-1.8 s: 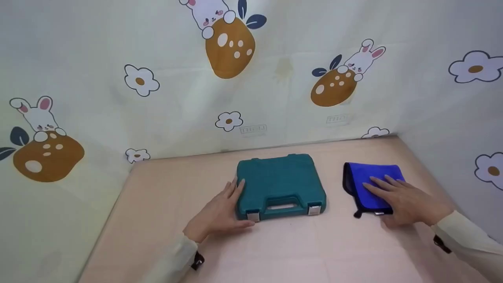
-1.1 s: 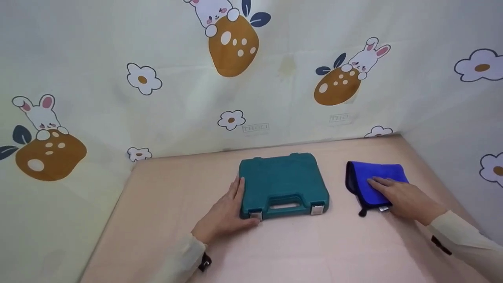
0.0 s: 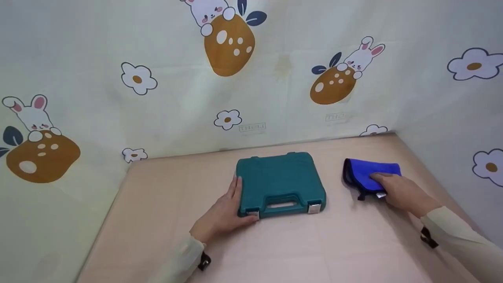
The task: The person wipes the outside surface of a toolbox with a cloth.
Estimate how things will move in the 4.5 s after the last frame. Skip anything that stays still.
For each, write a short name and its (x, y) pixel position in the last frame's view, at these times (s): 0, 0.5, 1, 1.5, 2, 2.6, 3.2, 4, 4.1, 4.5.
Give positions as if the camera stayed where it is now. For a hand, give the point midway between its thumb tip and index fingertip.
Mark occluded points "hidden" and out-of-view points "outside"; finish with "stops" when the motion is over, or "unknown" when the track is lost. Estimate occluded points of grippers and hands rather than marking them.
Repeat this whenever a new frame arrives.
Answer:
blue cloth with black trim: (370, 177) (363, 167) (355, 152) (323, 140) (294, 137) (264, 143) (243, 157) stops
right hand: (372, 187) (371, 172) (362, 156) (330, 144) (303, 140) (271, 144) (246, 157) stops

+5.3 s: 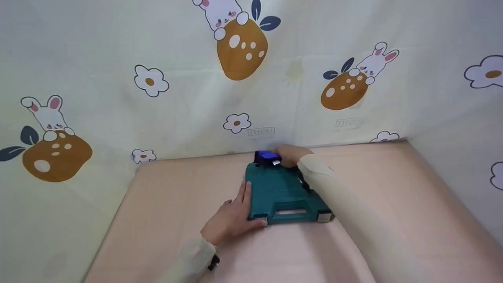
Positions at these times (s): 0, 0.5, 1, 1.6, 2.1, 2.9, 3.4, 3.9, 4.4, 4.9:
blue cloth with black trim: (271, 158) (292, 156) (308, 156) (311, 156) (314, 156) (320, 161) (326, 165) (330, 171) (336, 182) (338, 189)
right hand: (275, 163) (295, 162) (317, 164) (316, 164) (316, 163) (320, 170) (325, 178) (328, 183) (332, 193) (332, 199)

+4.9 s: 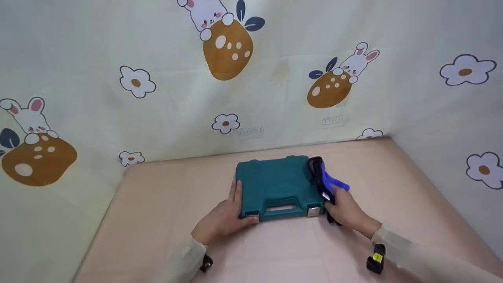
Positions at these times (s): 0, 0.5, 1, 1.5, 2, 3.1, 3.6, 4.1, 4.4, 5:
blue cloth with black trim: (325, 185) (325, 188) (322, 182) (307, 163) (272, 145) (256, 167) (257, 166) (256, 167) (257, 167) (262, 167)
right hand: (320, 195) (321, 199) (322, 196) (307, 172) (277, 147) (248, 175) (248, 175) (248, 176) (249, 176) (257, 176)

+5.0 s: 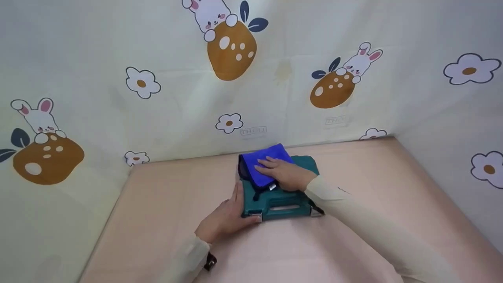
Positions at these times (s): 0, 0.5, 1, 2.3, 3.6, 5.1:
blue cloth with black trim: (266, 167) (277, 165) (287, 165) (301, 165) (307, 171) (305, 186)
right hand: (260, 176) (272, 176) (283, 174) (296, 173) (299, 181) (296, 197)

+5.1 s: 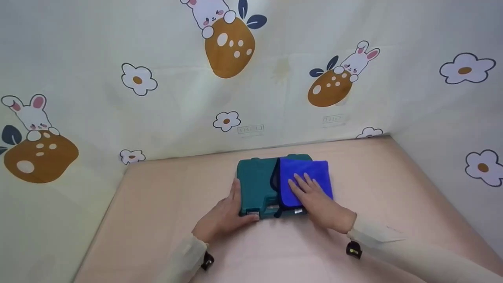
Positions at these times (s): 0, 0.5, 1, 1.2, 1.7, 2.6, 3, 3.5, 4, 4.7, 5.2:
blue cloth with black trim: (303, 184) (288, 187) (269, 190) (264, 192) (265, 197) (278, 206) (286, 204) (293, 202) (293, 202) (274, 209) (259, 225)
left hand: (246, 198) (245, 198) (240, 198) (239, 200) (248, 203) (242, 200) (244, 199) (245, 198) (244, 192) (244, 187) (243, 188)
right hand: (294, 195) (278, 199) (258, 200) (256, 203) (262, 211) (281, 221) (289, 218) (297, 216) (296, 216) (281, 219) (259, 239)

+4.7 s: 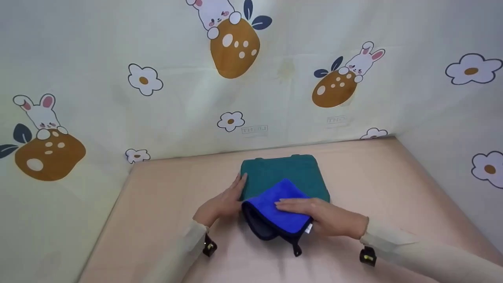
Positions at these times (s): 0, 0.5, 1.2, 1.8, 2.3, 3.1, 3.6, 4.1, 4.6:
blue cloth with black trim: (277, 209) (263, 225) (272, 225) (291, 221) (306, 221) (320, 219) (330, 218) (348, 204) (355, 177)
right hand: (285, 218) (262, 238) (275, 233) (292, 233) (307, 231) (323, 229) (332, 228) (345, 212) (362, 166)

